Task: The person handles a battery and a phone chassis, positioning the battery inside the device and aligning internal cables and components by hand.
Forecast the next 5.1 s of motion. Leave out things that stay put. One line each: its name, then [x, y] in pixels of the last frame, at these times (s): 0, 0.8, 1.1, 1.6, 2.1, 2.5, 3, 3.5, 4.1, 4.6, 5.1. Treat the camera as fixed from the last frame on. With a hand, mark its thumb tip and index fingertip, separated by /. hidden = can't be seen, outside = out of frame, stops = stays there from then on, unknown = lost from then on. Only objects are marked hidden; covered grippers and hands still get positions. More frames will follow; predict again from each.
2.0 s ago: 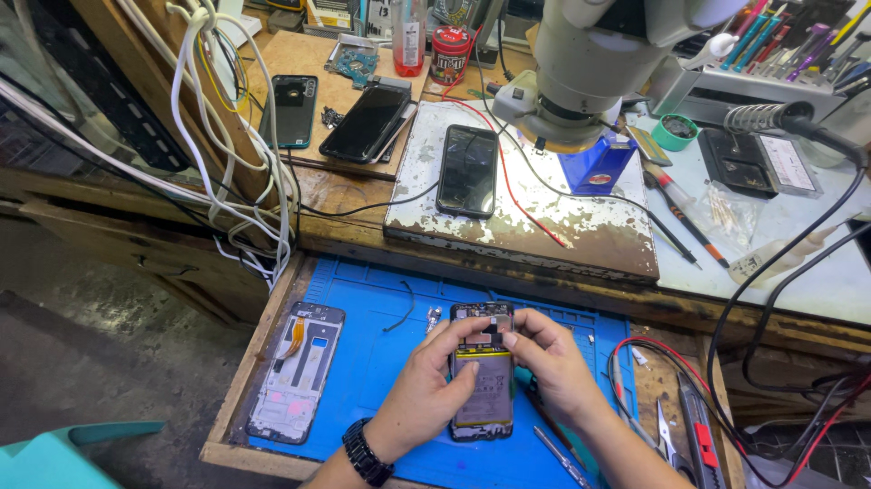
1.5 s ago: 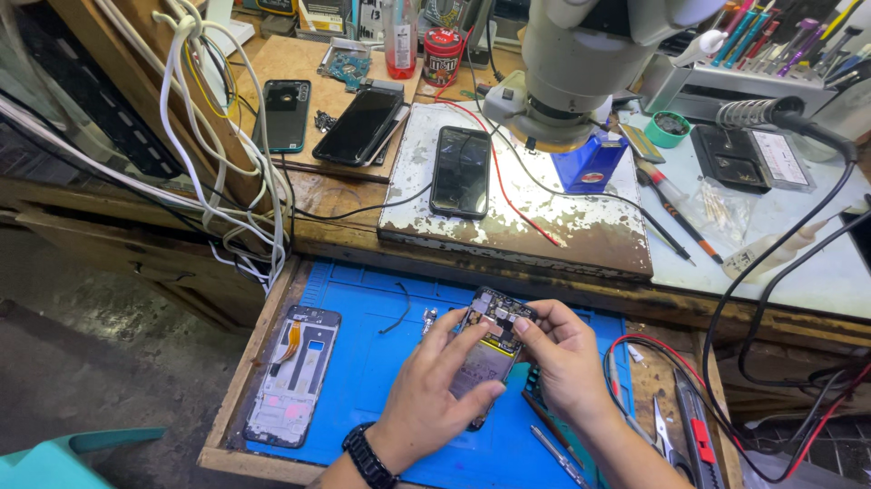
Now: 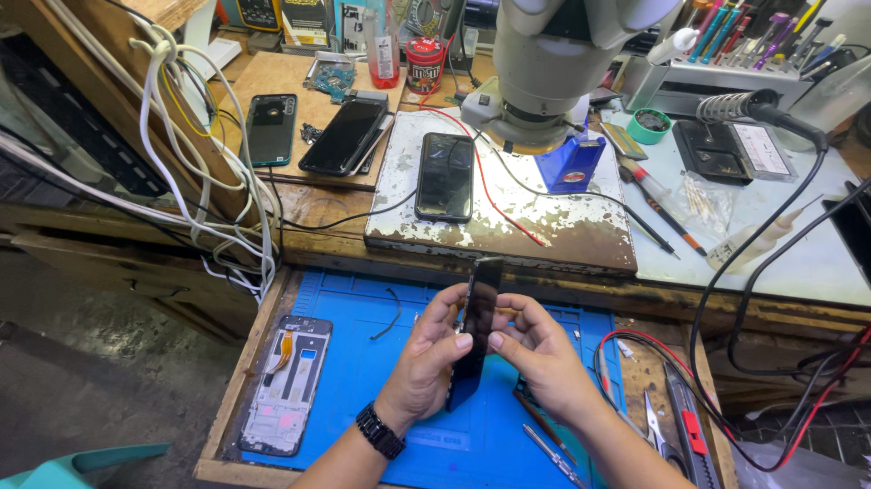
opened phone chassis: [475, 333] [476, 342] [491, 339] [503, 327] [490, 331] [486, 325] [489, 344] [467, 351] [440, 388] [444, 400] [432, 416]
yellow-edged phone battery: hidden hidden [479, 346] [493, 337] [486, 342] [481, 345] [475, 349] [456, 362] [431, 396] [434, 405] [423, 417]
white charging cable: [264, 277] [264, 277] [264, 277] [264, 277] [264, 277] [264, 277] [264, 277] [264, 277] [264, 277] [245, 313] [91, 396]
left hand: [468, 340]/[477, 288] [471, 342]/[489, 302] [502, 378]/[505, 324] [504, 376]/[496, 311] [477, 346]/[470, 328] [478, 348]/[467, 326] [159, 359]/[156, 339] [282, 374]/[276, 350] [278, 381]/[271, 364] [234, 441]/[220, 434] [81, 463]/[75, 418]
right hand: [494, 336]/[492, 304] [505, 328]/[503, 319] [552, 299]/[530, 293] [517, 334]/[508, 313] [527, 334]/[517, 320] [529, 334]/[520, 322] [535, 346]/[526, 332] [513, 346]/[503, 331] [479, 368]/[473, 359] [478, 389]/[497, 359] [473, 414]/[501, 358]

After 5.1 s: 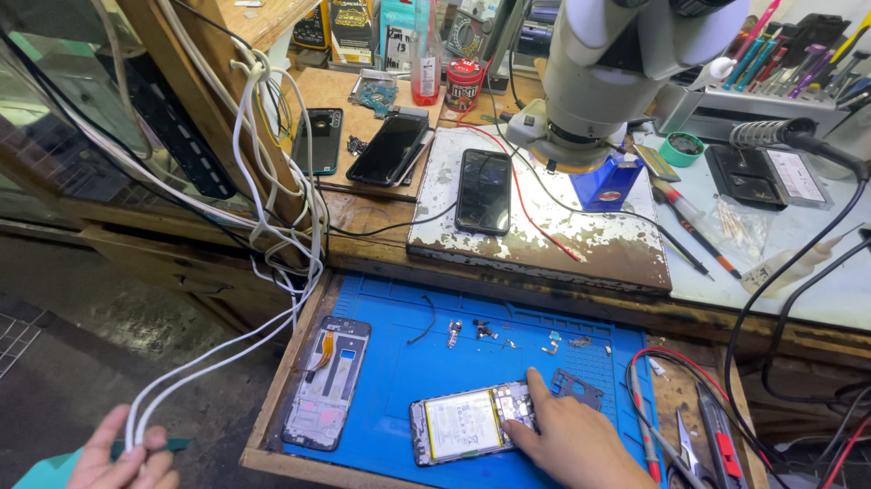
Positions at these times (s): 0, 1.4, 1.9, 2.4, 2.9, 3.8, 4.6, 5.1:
white charging cable: [184, 374] [382, 407] [392, 423] [354, 469] [361, 479] [410, 429] [384, 402] [390, 410]
small charging port board: [453, 333] [453, 333] [453, 333] [453, 333] [453, 333] [453, 333] [450, 349] [465, 393]
left hand: [143, 441]/[140, 398] [269, 387]/[241, 362] [272, 410]/[261, 378] [267, 460]/[223, 411] outside/[433, 484] [396, 445]/[393, 425] [386, 428]/[398, 412] [406, 440]/[411, 418]
right hand: [512, 424]/[539, 372] [558, 378]/[503, 382] [534, 442]/[502, 416] outside outside [523, 378]/[519, 363] [455, 349]/[458, 348] [478, 392]/[473, 390]

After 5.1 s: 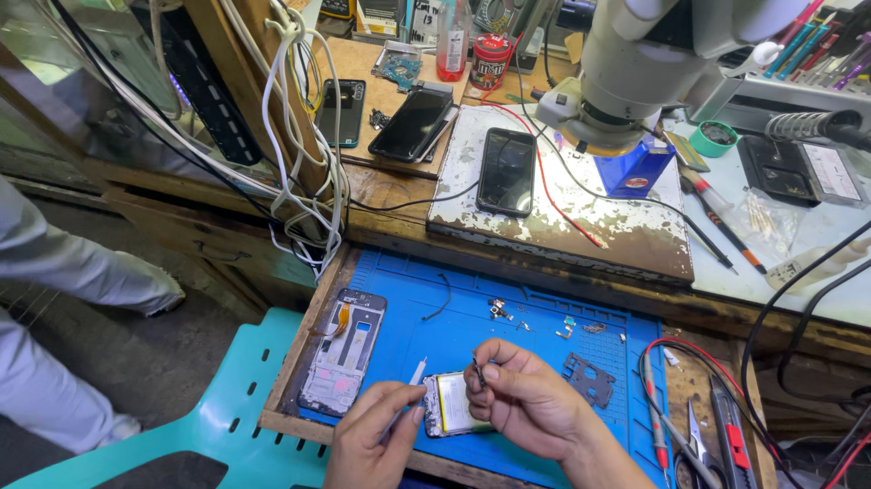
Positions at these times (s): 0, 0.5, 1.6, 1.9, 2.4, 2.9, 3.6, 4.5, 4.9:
opened phone chassis: [460, 405] [460, 405] [482, 393] [483, 395] [482, 396] [477, 395] [473, 398] [466, 398] [458, 399]
yellow-edged phone battery: [456, 403] [456, 403] [456, 403] [456, 403] [456, 403] [456, 403] [467, 399] [467, 371] [489, 372]
small charging port board: [478, 369] [448, 399] [431, 409] stops
left hand: [416, 413]/[421, 391] [441, 436]/[430, 372] [432, 436]/[428, 386] [435, 437]/[430, 387] [433, 437]/[430, 384] [433, 437]/[427, 386] stops
right hand: [491, 369]/[485, 367] [460, 395]/[456, 389] [475, 403]/[474, 392] [474, 407]/[471, 396] [554, 405]/[553, 392] [541, 418]/[540, 405] [508, 435]/[508, 416] [503, 399]/[502, 392] [525, 383]/[521, 376]

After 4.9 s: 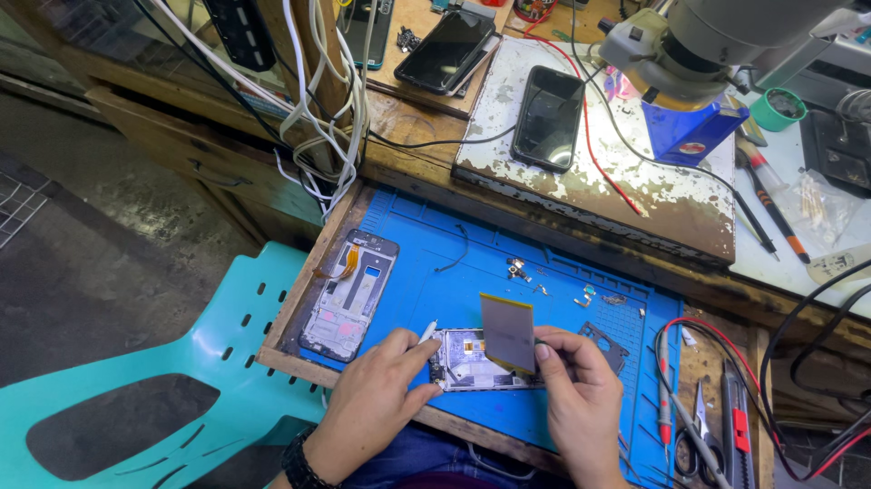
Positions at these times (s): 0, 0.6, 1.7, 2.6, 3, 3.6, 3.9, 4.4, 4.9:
opened phone chassis: [479, 361] [493, 362] [502, 363] [493, 358] [492, 362] [482, 368] [465, 366] [509, 360] [509, 360]
yellow-edged phone battery: [508, 334] [544, 363] hidden [624, 428] stops
white charging cable: [427, 333] [429, 334] [431, 334] [428, 332] [428, 335] [426, 338] [425, 333] [450, 333] [443, 339]
orange and black flex cable: [463, 250] [463, 250] [463, 250] [463, 250] [463, 250] [457, 284] [453, 303] [458, 360] [480, 354]
left hand: [436, 394]/[434, 345] [439, 395]/[436, 348] [439, 394]/[438, 342] [436, 394]/[436, 346] [436, 394]/[434, 346] [433, 400]/[431, 348] [432, 400]/[433, 343] [460, 381]/[458, 356] [450, 379]/[445, 359]
right hand: [542, 349]/[538, 341] [582, 392]/[586, 383] [549, 428]/[552, 396] [532, 408]/[538, 367] [525, 405]/[533, 367] [453, 278]/[444, 263] [472, 321]/[461, 296] [477, 391]/[470, 356] [514, 366]/[518, 328]

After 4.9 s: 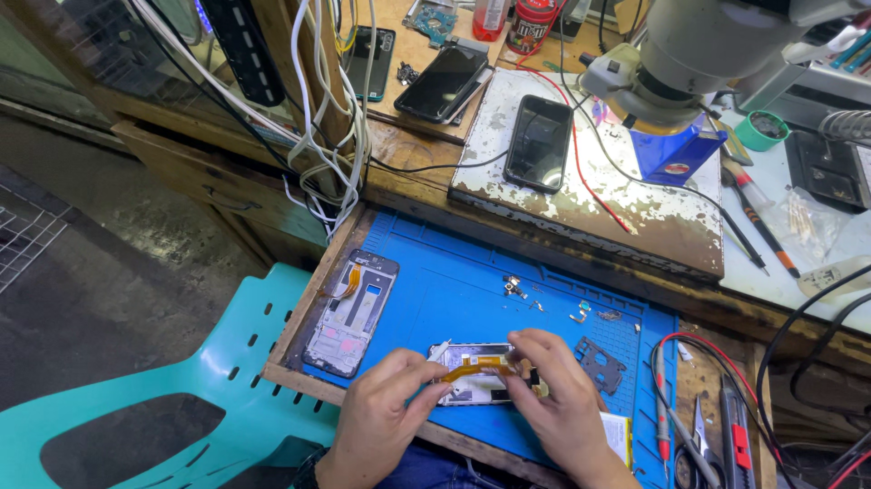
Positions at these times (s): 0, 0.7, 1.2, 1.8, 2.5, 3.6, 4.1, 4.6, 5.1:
white charging cable: [438, 353] [438, 359] [473, 344] [500, 342] [495, 362] [493, 365] [493, 365] [491, 368] [475, 359]
orange and black flex cable: [476, 368] [476, 373] [494, 367] [507, 370] [506, 379] [504, 383] [503, 384] [503, 385] [496, 383]
left hand: [445, 391]/[440, 372] [450, 397]/[445, 371] [492, 403]/[486, 356] [501, 382]/[502, 363] [496, 394]/[497, 385] [494, 395]/[487, 393] [494, 395]/[488, 393] [490, 395]/[487, 391] [485, 398]/[480, 382]
right hand: [508, 379]/[510, 341] [518, 371]/[511, 353] [516, 371]/[509, 358] [523, 367]/[515, 356] [536, 405]/[538, 380] [516, 414]/[521, 383] [523, 417]/[521, 380] stops

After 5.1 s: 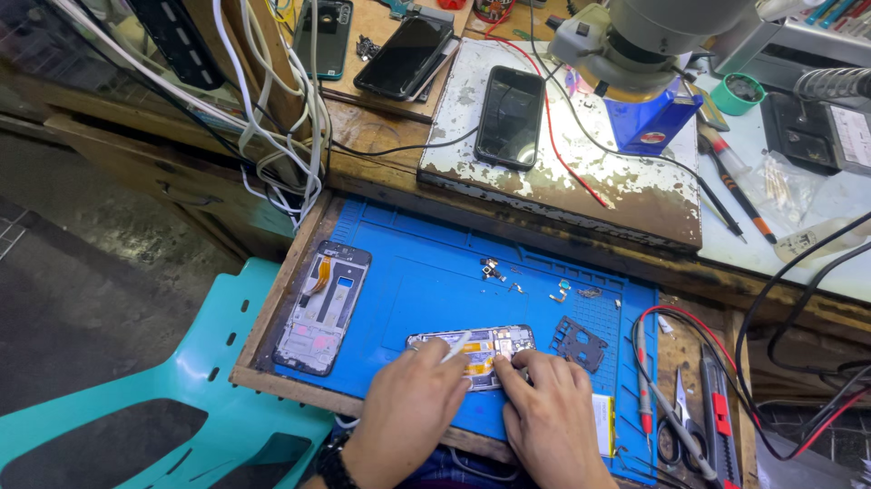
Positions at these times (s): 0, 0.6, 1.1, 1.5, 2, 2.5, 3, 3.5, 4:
white charging cable: [456, 346] [419, 348] [396, 344] [398, 344] [404, 342] [409, 342] [402, 341] stops
orange and black flex cable: [479, 368] [450, 369] [440, 372] [438, 372] [439, 375] stops
left hand: [467, 385]/[462, 369] [429, 386]/[429, 373] [412, 391]/[408, 357] [417, 399]/[412, 357] [416, 397]/[411, 359] [416, 404]/[419, 354] [416, 401]/[413, 356] stops
right hand: [512, 404]/[500, 359] [471, 404]/[465, 367] [448, 418]/[432, 379] [451, 417]/[427, 379] [453, 419]/[425, 383] stops

